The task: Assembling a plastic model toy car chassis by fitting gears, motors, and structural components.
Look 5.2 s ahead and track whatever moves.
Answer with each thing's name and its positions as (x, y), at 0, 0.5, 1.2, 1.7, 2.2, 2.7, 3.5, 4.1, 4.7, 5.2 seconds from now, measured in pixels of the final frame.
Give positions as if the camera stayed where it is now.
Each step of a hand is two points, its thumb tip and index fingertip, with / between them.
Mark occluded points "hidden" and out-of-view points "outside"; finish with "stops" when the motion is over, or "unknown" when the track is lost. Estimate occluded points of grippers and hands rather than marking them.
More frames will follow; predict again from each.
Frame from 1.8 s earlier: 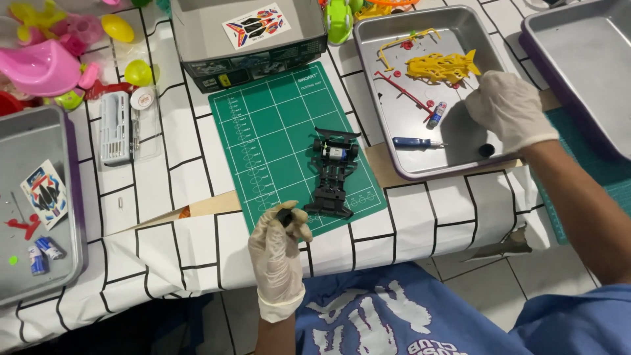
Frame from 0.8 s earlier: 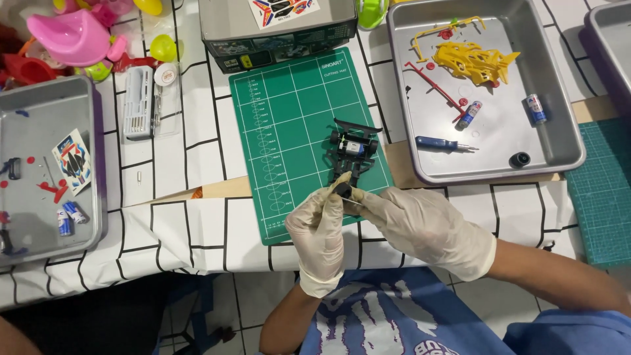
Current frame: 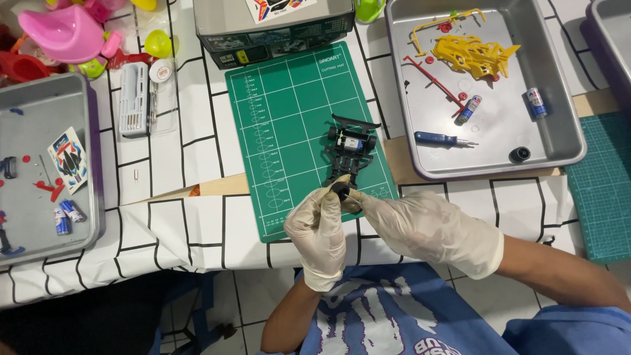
black toy car chassis: (347, 159) (347, 159) (347, 159) (347, 159) (347, 159) (347, 159) (334, 183) (321, 187) stops
small black wheel: (340, 190) (343, 201) (347, 207) (378, 204) (402, 201) (394, 198) (375, 199) (370, 203) (373, 204) (379, 208)
thin metal axle: (353, 198) (355, 206) (360, 213) (373, 204) (383, 197) (375, 191) hidden hidden hidden hidden
left hand: (337, 187)/(349, 188) (346, 206)/(338, 191) (347, 214)/(342, 193) (378, 238)/(380, 209) (359, 211)/(319, 169) (360, 209)/(321, 171) (375, 220)/(336, 206) (369, 218)/(323, 201) (366, 222)/(323, 200) (361, 225)/(324, 200)
right hand: (371, 216)/(355, 201) (382, 221)/(366, 224) (381, 224)/(361, 208) (385, 214)/(386, 196) (389, 208)/(395, 188) (377, 199)/(383, 185) (379, 210)/(381, 195) (373, 213)/(379, 200) (377, 214)/(379, 199) (383, 216)/(385, 205)

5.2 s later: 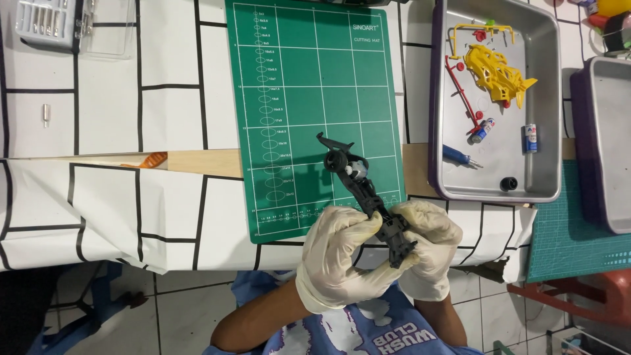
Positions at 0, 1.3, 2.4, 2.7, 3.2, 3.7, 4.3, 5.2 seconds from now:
black toy car chassis: (366, 197) (360, 212) (366, 210) (366, 195) (376, 191) (355, 197) (357, 244) (372, 265)
small black wheel: (400, 222) hidden hidden hidden (380, 224) (312, 208) (311, 223) (327, 263)
small black wheel: (509, 183) (509, 183) (509, 183) (509, 183) (509, 183) (509, 183) (516, 176) (388, 222)
left hand: (417, 256)/(377, 219) (410, 257)/(388, 235) (403, 254)/(388, 241) (410, 254)/(373, 219) (402, 222)/(355, 187) (331, 222)/(313, 155) (305, 222)/(357, 198) (325, 254)/(351, 224)
right hand: (405, 232)/(407, 219) (399, 231)/(390, 214) (399, 221)/(380, 215) (397, 236)/(397, 217) (376, 224)/(386, 218) (545, 178)/(543, 169) (535, 189)/(545, 175) (434, 245)/(417, 233)

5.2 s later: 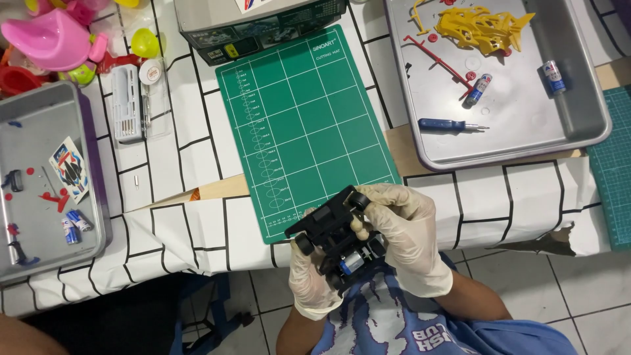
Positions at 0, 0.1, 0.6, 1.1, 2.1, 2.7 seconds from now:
black toy car chassis: (337, 240) (338, 239) (341, 243) (345, 227) (318, 198) (316, 196)
small black wheel: (305, 245) (306, 245) (311, 248) (315, 234) hidden hidden
left hand: (300, 237)/(323, 209) (301, 238)/(331, 206) (306, 240)/(332, 212) (313, 230)/(332, 205) (291, 211)/(295, 201) (285, 207)/(291, 200)
right hand: (369, 209)/(361, 202) (369, 207)/(360, 201) (373, 218)/(374, 212) (369, 212)/(365, 190) (319, 187)/(290, 163) (327, 177)/(294, 154)

